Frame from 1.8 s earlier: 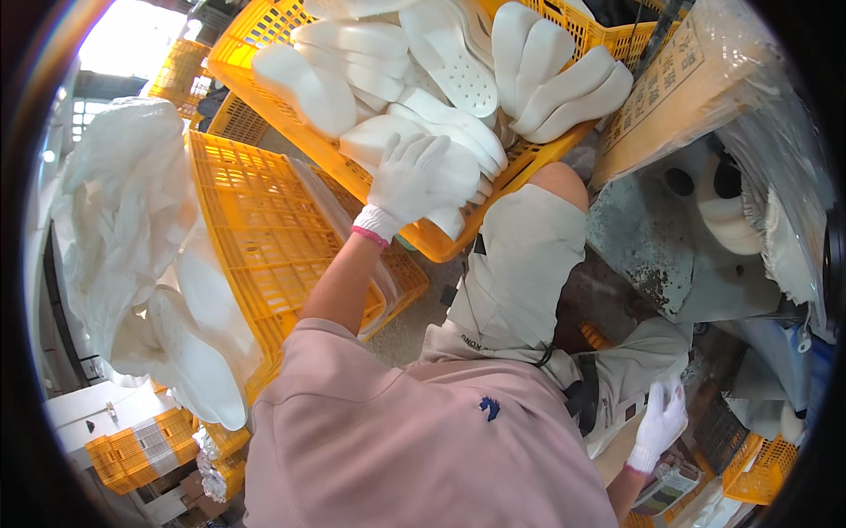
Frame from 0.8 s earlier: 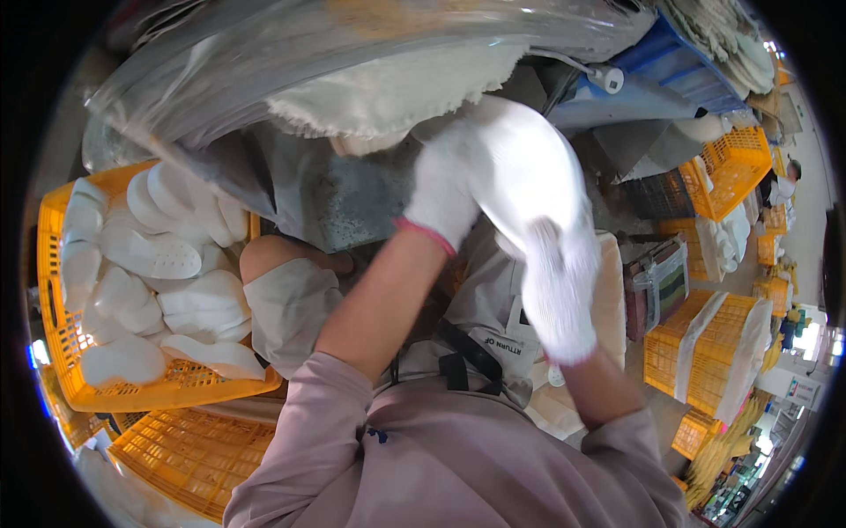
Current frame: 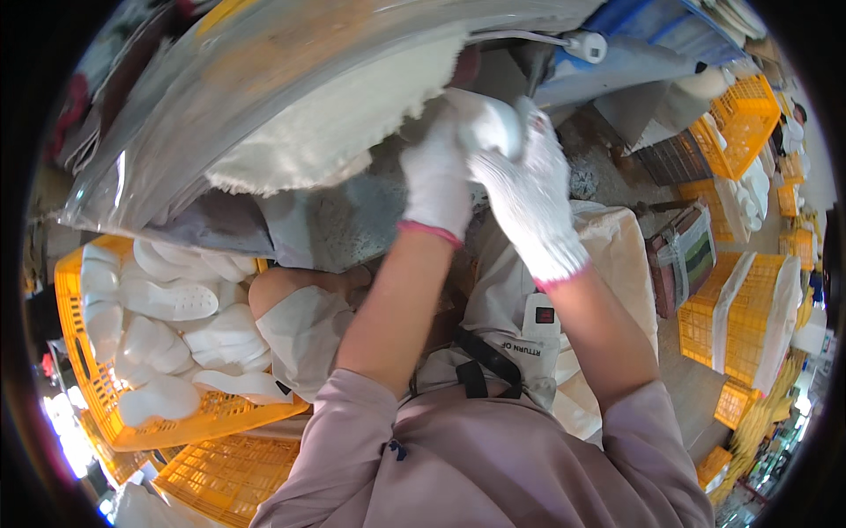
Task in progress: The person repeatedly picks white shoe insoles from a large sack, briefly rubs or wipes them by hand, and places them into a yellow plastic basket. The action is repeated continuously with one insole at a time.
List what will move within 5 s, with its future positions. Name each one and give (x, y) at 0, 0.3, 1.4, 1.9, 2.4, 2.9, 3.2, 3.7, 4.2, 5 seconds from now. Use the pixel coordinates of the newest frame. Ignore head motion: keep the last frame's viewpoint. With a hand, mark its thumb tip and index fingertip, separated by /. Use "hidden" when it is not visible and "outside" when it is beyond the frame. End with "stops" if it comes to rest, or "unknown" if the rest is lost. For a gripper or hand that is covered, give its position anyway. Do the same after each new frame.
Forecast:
white shoe insole: (482, 125) (406, 170) (388, 186) (399, 236) (397, 205) (389, 182) (385, 195) (399, 176) (445, 229) (443, 219)
left hand: (447, 117)/(446, 122) (374, 191)/(350, 174) (382, 180)/(403, 163) (353, 156)/(391, 147) (357, 150)/(387, 141) (356, 171)/(376, 163) (353, 173)/(396, 156) (357, 142)/(395, 131) (352, 166)/(388, 146) (351, 152)/(390, 137)
right hand: (488, 158)/(506, 124) (456, 110)/(460, 116) (386, 215)/(394, 205) (347, 263)/(353, 246) (362, 238)/(383, 199) (349, 214)/(377, 189) (361, 224)/(380, 186) (375, 235)/(379, 224) (456, 267)/(458, 244) (440, 239)/(442, 218)

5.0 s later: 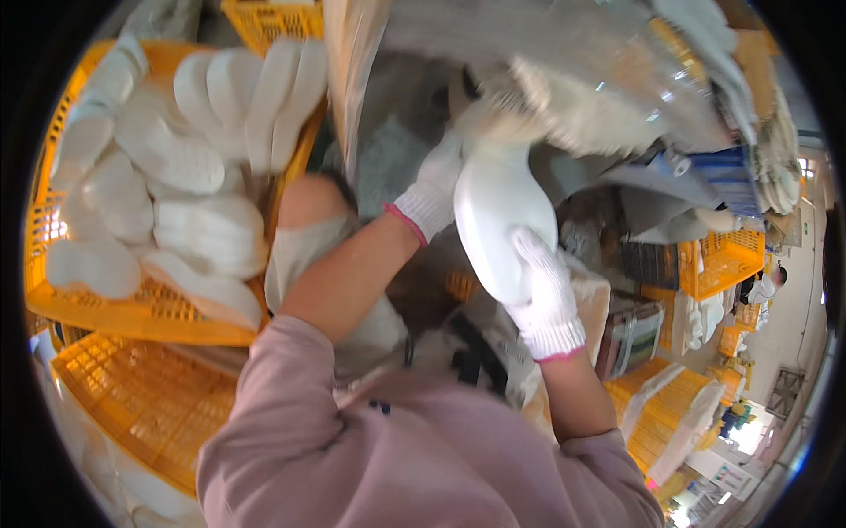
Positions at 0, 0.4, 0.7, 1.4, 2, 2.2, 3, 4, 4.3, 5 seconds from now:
white shoe insole: (502, 218) (241, 218) (210, 219) stops
white shoe insole: (202, 286) (202, 286) (208, 286) (493, 258) (475, 171) (517, 210) (532, 219) (478, 159) (475, 222) (474, 184)
left hand: (465, 119)/(499, 129) (311, 241)/(288, 203) (230, 292)/(205, 253) (455, 228)/(459, 217) (466, 170)/(447, 150) (532, 182)/(514, 171) (546, 176)/(534, 167) (497, 164)/(504, 156) (458, 117)/(503, 149) (446, 132)/(472, 142)
right hand: (520, 233)/(512, 217) (572, 356)/(581, 348) (554, 313)/(559, 296) (538, 307)/(536, 284) (560, 150)/(554, 152) (556, 188)/(556, 178) (563, 170)/(564, 160) (476, 175)/(485, 169) (475, 194)/(476, 162) (466, 196)/(488, 174)

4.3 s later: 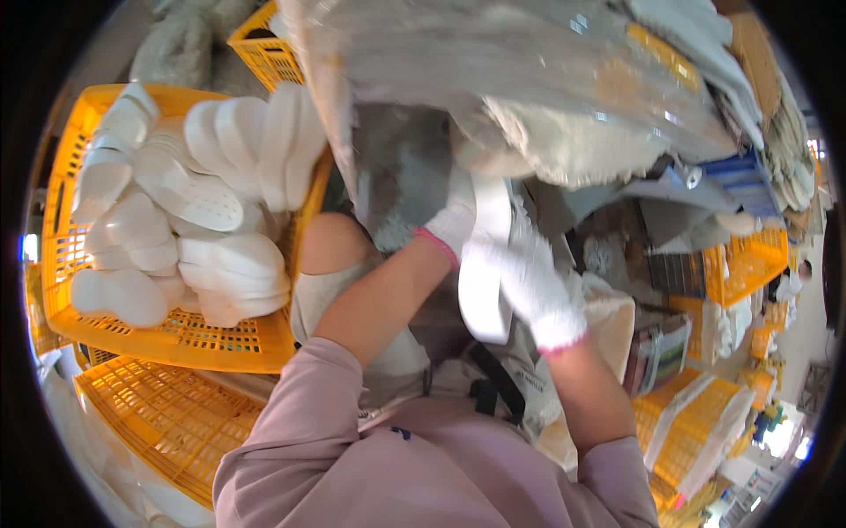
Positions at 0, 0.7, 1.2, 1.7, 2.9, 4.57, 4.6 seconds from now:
white shoe insole: (486, 251) (488, 214) (482, 198) (483, 227) (496, 207) hidden hidden
white shoe insole: (231, 310) (231, 310) (231, 310) (231, 310) (231, 310) (251, 320) (261, 322)
stack of white insoles: (234, 279) (234, 279) (234, 279) (234, 279) (234, 279) (236, 229) (252, 227)
left hand: (464, 146)/(512, 174) (455, 160)/(482, 169) (452, 171)/(491, 172) (459, 165)/(483, 173) (466, 156)/(490, 153) (217, 287)/(226, 277) (222, 285)/(232, 276)
right hand: (478, 227)/(480, 193) (471, 229)/(492, 205) (458, 219)/(491, 196) (480, 281)/(488, 251) (527, 210)/(521, 193) (469, 345)/(473, 309) (442, 357)/(445, 311)

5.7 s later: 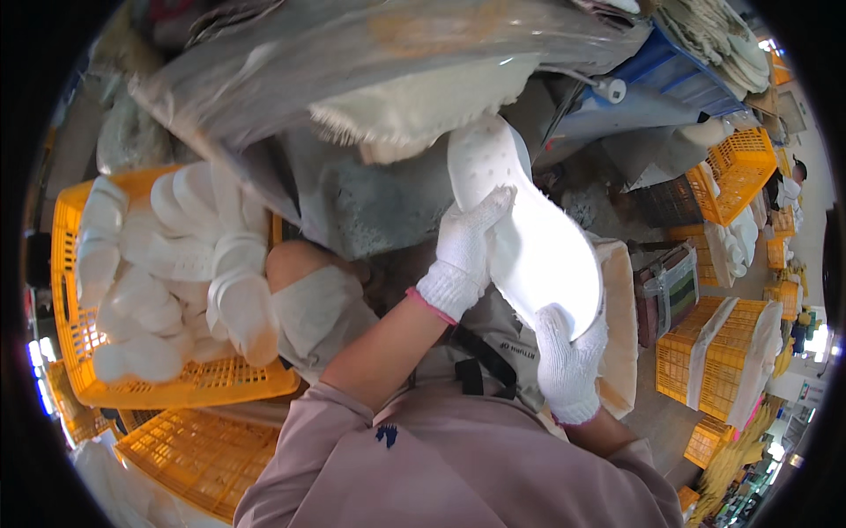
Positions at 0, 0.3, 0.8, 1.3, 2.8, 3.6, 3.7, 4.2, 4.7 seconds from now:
white shoe insole: (526, 231) (491, 149) (456, 216) (498, 139) (408, 189) (412, 177) (412, 172) (417, 232) (418, 187)
left hand: (493, 186)/(500, 179) (450, 125)/(461, 121) (462, 196)/(457, 173) (460, 120)/(462, 126) (389, 158)/(404, 164) (401, 161)/(430, 172) (416, 173)/(418, 162) (395, 144)/(437, 152) (386, 149)/(423, 148)
right hand: (549, 300)/(569, 261) (496, 178)/(509, 168) (481, 137)/(484, 143) (501, 154)/(530, 137) (390, 207)/(406, 201) (395, 195)/(411, 193) (398, 194)/(414, 186) (371, 213)/(389, 198) (396, 206)/(405, 174)

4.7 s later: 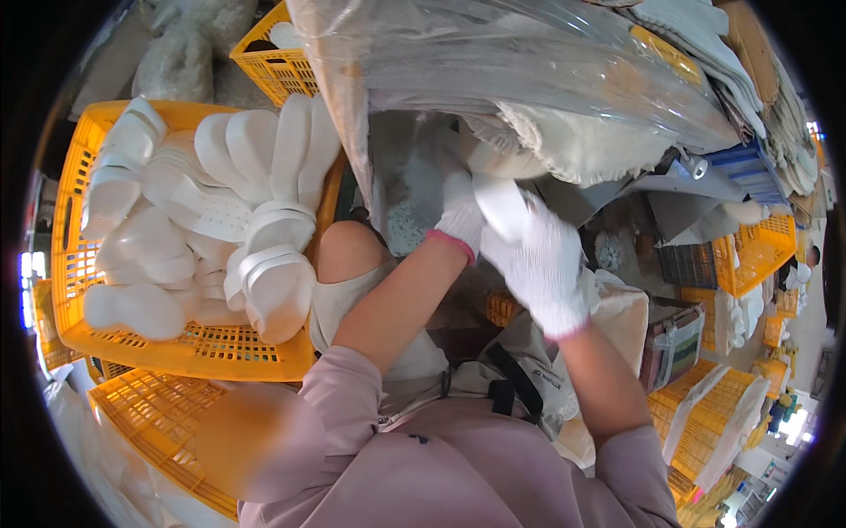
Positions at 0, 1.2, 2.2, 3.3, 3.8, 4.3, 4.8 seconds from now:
white shoe insole: (500, 205) (496, 209) (502, 268) (551, 258) (288, 262) (286, 284) (280, 187)
white shoe insole: (280, 298) (280, 298) (280, 298) (280, 298) (284, 263) (290, 227) (321, 367)
left hand: (464, 154)/(501, 163) (450, 157)/(489, 162) (455, 172)/(480, 168) (474, 195)/(474, 193) (263, 270)/(254, 256) (265, 257)/(274, 243) (212, 225)/(216, 223)
right hand: (485, 220)/(500, 191) (492, 265)/(499, 246) (480, 345)/(497, 318) (574, 313)/(576, 286) (529, 306)/(533, 276) (320, 256)/(312, 237) (387, 348)/(385, 319)

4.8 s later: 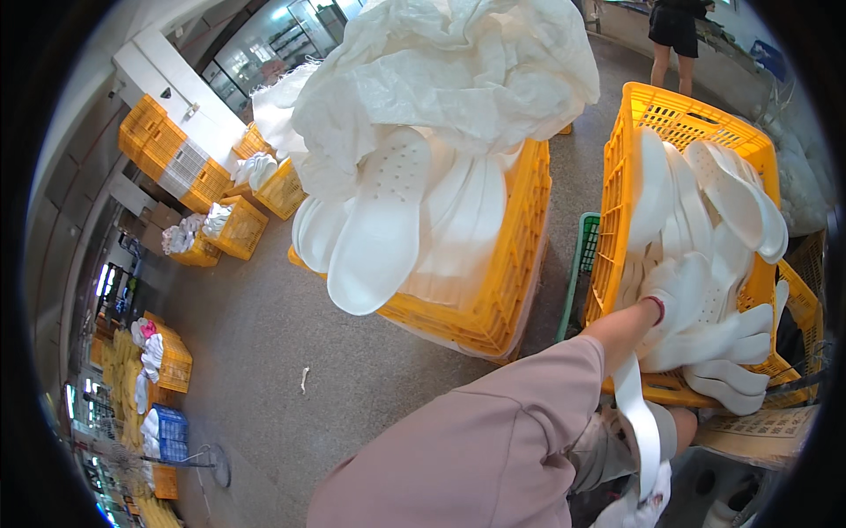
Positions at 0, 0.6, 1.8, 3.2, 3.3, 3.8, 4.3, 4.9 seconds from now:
white shoe insole: (701, 341) (667, 313) stops
white shoe insole: (640, 422) outside outside (675, 518) (681, 516) (680, 518) (689, 520) (648, 525)
left hand: (682, 274)/(679, 274) outside outside (699, 491)/(695, 507) (694, 497)/(690, 513) (691, 502)/(681, 510) (682, 519)/(679, 525) (691, 493)/(676, 523)
right hand: (649, 473)/(662, 468) outside outside (669, 527)/(670, 527) (673, 526)/(672, 526) (676, 517)/(681, 520) (694, 513)/(688, 521) outside

